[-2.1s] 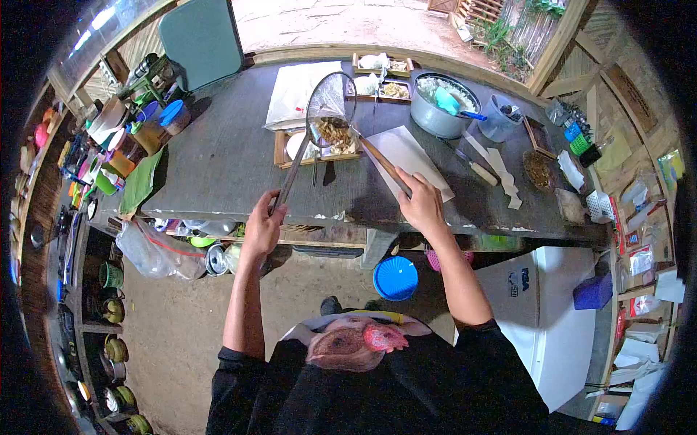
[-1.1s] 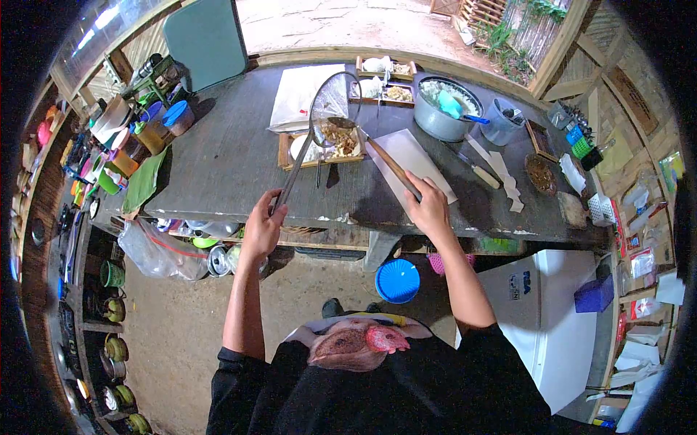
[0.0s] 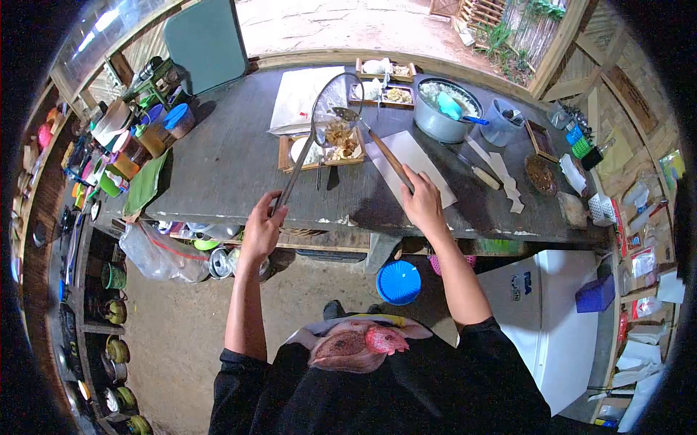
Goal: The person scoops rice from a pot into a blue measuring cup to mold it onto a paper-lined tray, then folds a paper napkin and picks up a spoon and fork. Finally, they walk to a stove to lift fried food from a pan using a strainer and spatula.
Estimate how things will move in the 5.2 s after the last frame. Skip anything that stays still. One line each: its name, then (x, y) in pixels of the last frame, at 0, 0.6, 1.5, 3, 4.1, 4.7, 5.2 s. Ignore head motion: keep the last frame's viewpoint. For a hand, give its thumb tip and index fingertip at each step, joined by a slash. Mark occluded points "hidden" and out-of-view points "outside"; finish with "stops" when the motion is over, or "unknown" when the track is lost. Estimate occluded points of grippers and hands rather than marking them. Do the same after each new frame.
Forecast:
wooden-handled slotted spatula: (382, 147) (378, 148) (380, 142) (378, 159) stops
right hand: (405, 185)/(407, 164) (402, 188)/(405, 167) (402, 181)/(405, 160) (405, 198)/(406, 177) (410, 199)/(411, 177) stops

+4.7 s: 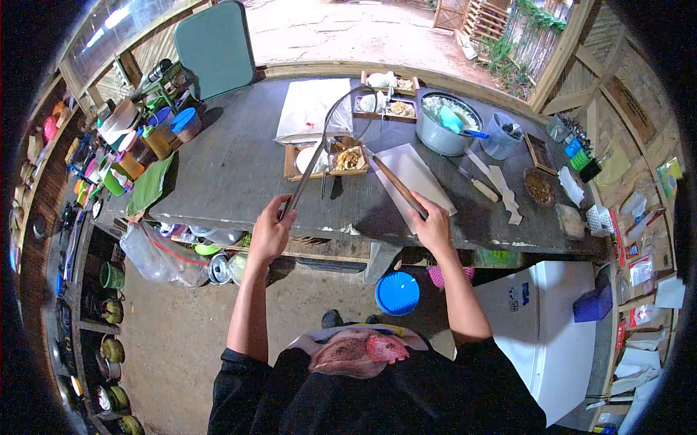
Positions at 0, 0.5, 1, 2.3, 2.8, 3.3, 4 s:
long-handled metal mesh strainer: (325, 139) (324, 139) (323, 139) (325, 137) (309, 132) stops

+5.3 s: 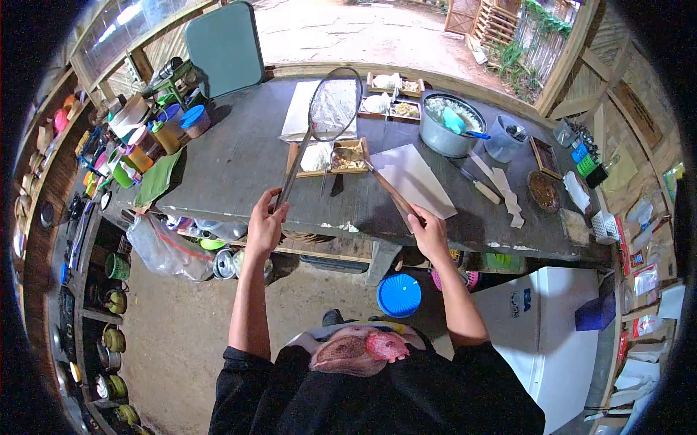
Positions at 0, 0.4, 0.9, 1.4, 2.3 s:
long-handled metal mesh strainer: (310, 132) (311, 137) (309, 138) (279, 176) (148, 390)
wooden-handled slotted spatula: (384, 182) (386, 185) (394, 176) (391, 180) (193, 352)
left hand: (286, 204)/(281, 190) (287, 210)/(282, 196) (289, 212)/(283, 199) (270, 265)/(271, 250) outside/(188, 425)
right hand: (411, 216)/(413, 205) (411, 219)/(413, 209) (414, 213)/(415, 202) (416, 225)/(409, 223) (220, 371)/(220, 369)

